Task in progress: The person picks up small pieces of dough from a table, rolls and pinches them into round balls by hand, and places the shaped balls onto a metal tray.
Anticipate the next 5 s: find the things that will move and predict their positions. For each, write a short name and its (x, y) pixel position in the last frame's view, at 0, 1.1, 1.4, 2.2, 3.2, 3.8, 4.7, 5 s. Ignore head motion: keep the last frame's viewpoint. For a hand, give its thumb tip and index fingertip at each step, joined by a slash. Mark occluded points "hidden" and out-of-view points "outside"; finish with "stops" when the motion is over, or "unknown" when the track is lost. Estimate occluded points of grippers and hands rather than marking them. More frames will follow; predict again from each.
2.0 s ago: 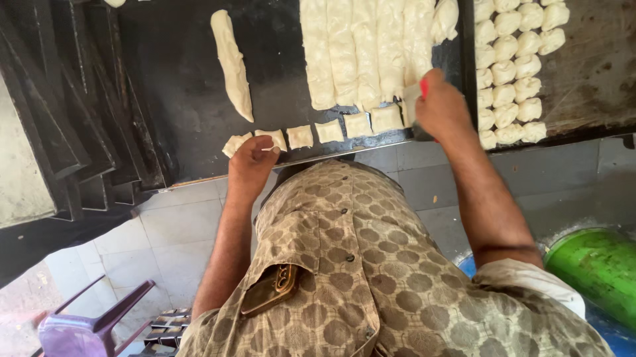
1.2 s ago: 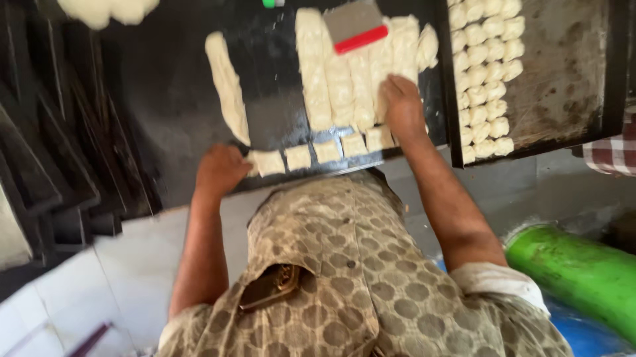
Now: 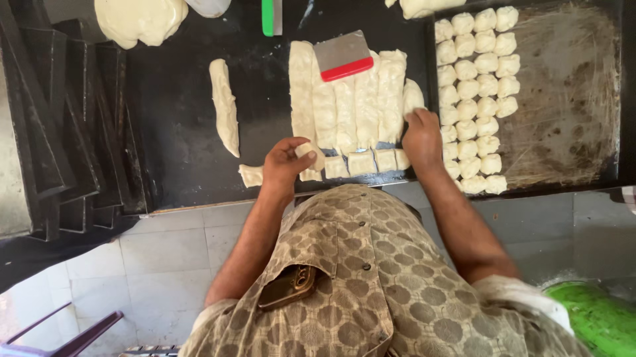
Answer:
small dough piece: (310, 155) (321, 153) (326, 148) (324, 157) (325, 150) (330, 150) (428, 131) (549, 118)
left hand: (313, 155)/(307, 142) (321, 153)/(317, 140) (327, 157)/(324, 136) (323, 155)/(328, 141) (330, 151)/(331, 146) (336, 158)/(329, 126) (339, 140)/(343, 132) (324, 138)/(327, 130)
right hand: (411, 124)/(407, 118) (347, 156)/(342, 143) (335, 152)/(338, 140) (332, 165)/(328, 161) (361, 188)/(361, 183) (343, 142)/(350, 141) (419, 139)/(438, 119) (557, 120)/(567, 124)

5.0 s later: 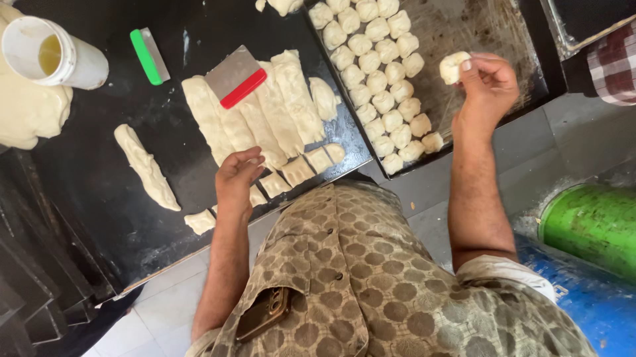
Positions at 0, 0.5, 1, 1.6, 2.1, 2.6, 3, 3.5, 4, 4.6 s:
small dough piece: (454, 67) (437, 69) (422, 71) stops
small dough piece: (200, 221) (218, 224) (215, 210) (255, 173) (258, 164) (262, 165) (261, 163) (320, 124) (437, 86) (431, 87)
small dough piece: (218, 213) (218, 213) (218, 213) (218, 213) (218, 213) (218, 213) (218, 213) (228, 203) (238, 193) (264, 169)
left hand: (255, 161)/(256, 152) (208, 200)/(192, 196) (205, 221)/(196, 216) (244, 183)/(244, 170) (249, 178)/(249, 157) (251, 180)/(239, 161) (246, 171)/(252, 159) (239, 166)/(238, 156) (247, 195)/(226, 186) (269, 172)/(265, 159)
right hand: (465, 66)/(474, 67) (418, 89)/(420, 93) (299, 118)/(291, 109) (245, 177)/(239, 167) (246, 198)/(239, 188) (255, 172)/(254, 163) (246, 184)/(237, 179) (314, 137)/(320, 114) (442, 81)/(452, 80) (348, 113)/(348, 106)

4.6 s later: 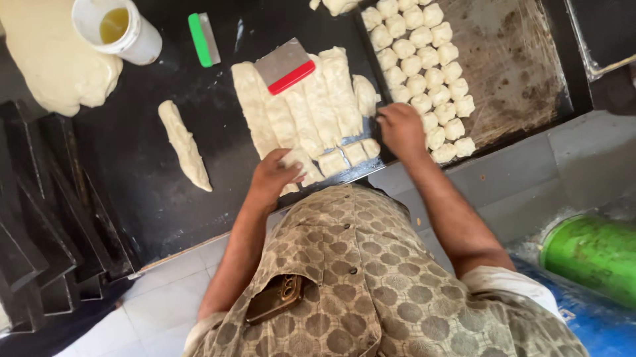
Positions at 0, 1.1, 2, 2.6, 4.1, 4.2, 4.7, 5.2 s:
small dough piece: (294, 162) (290, 156) (267, 162) (273, 156) (287, 152) (289, 152) (360, 139) (480, 126)
left hand: (299, 165)/(295, 153) (295, 159)/(293, 147) (282, 165)/(283, 150) (282, 160)/(287, 144) (292, 157)/(288, 141) (292, 154)/(292, 138) (318, 150)/(319, 142) (294, 168)/(281, 159)
right hand: (380, 118)/(381, 112) (357, 113)/(353, 110) (290, 157)/(289, 141) (291, 156)/(285, 142) (291, 163)/(291, 152) (294, 173)/(287, 157) (360, 148)/(366, 128) (503, 125)/(506, 122)

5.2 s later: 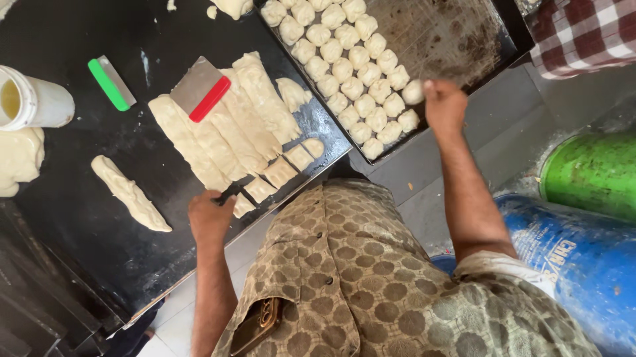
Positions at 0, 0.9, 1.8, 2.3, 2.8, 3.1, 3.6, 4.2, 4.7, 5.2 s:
small dough piece: (413, 92) (402, 117) stops
small dough piece: (241, 205) (222, 205) (238, 178) (242, 179) (255, 172) (264, 168) (274, 175) (446, 147) (415, 149) (415, 146)
small dough piece: (259, 188) (259, 188) (259, 188) hidden hidden hidden hidden (243, 207) (235, 207) (243, 209)
left hand: (233, 198)/(218, 193) (207, 210)/(208, 197) (233, 187)/(226, 177) (231, 195)/(221, 178) (246, 191)/(242, 169) (254, 185)/(244, 165) (262, 194)/(272, 177) (243, 200)/(237, 196) stops
right hand: (438, 83)/(440, 79) (285, 113)/(276, 105) (267, 159)/(262, 147) (232, 186)/(231, 177) (248, 181)/(240, 166) (265, 171)/(262, 161) (271, 190)/(268, 171) (459, 148)/(465, 150) (384, 136)/(390, 129) (383, 135)/(390, 128)

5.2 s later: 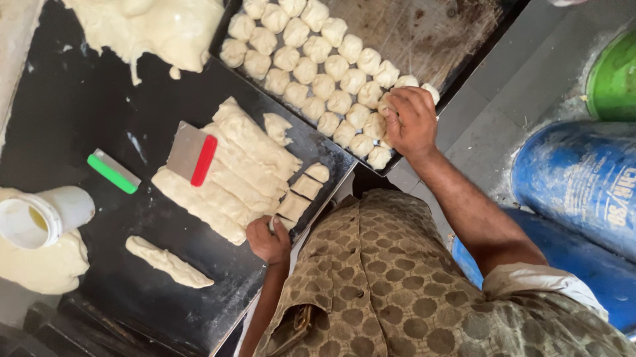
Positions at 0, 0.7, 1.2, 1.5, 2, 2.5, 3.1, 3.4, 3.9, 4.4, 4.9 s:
small dough piece: (281, 223) (290, 226) (288, 209) (302, 198) (309, 177) (304, 164) (304, 170) (298, 167) (297, 167) (307, 175) (294, 176)
left hand: (275, 217)/(270, 217) (297, 228)/(282, 230) (278, 212)/(275, 198) (294, 208)/(286, 189) (303, 190)/(294, 172) (306, 174)/(298, 162) (311, 176)/(302, 156) (311, 174)/(307, 154) (308, 168)/(298, 155) (303, 174)/(300, 164) (312, 182)/(289, 154)
right hand: (383, 108)/(388, 97) (289, 138)/(282, 130) (307, 137)/(302, 129) (299, 137)/(296, 133) (314, 149)/(307, 133) (313, 171)/(308, 155) (313, 170)/(312, 157) (314, 183)/(312, 170) (314, 162)/(306, 147) (321, 192)/(324, 190) (311, 161)/(313, 153)

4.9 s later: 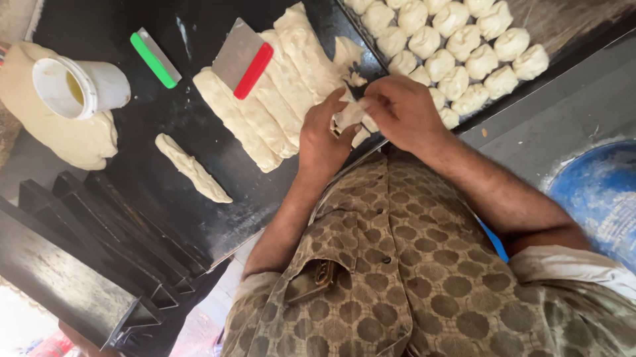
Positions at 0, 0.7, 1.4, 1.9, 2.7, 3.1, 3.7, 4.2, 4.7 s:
small dough piece: (349, 115) (358, 121) (634, 39) (482, 63) stops
small dough piece: (351, 145) (351, 145) (351, 145) (300, 174) (252, 191) (250, 183) (279, 175) (257, 177) (273, 163)
left hand: (359, 130)/(344, 90) (346, 127)/(353, 105) (314, 154)/(301, 152) (302, 168)/(297, 170) (281, 176)/(270, 161) (275, 174)/(267, 152) (282, 161)/(282, 147) (286, 169)/(248, 140) (290, 142)/(297, 124)
right hand: (367, 104)/(371, 96) (359, 127)/(361, 109) (629, 33)/outside (447, 68)/(450, 79) (266, 181)/(266, 168) (266, 169)/(258, 151) (300, 177)/(293, 169) (292, 132)/(296, 128) (291, 171)/(279, 164)

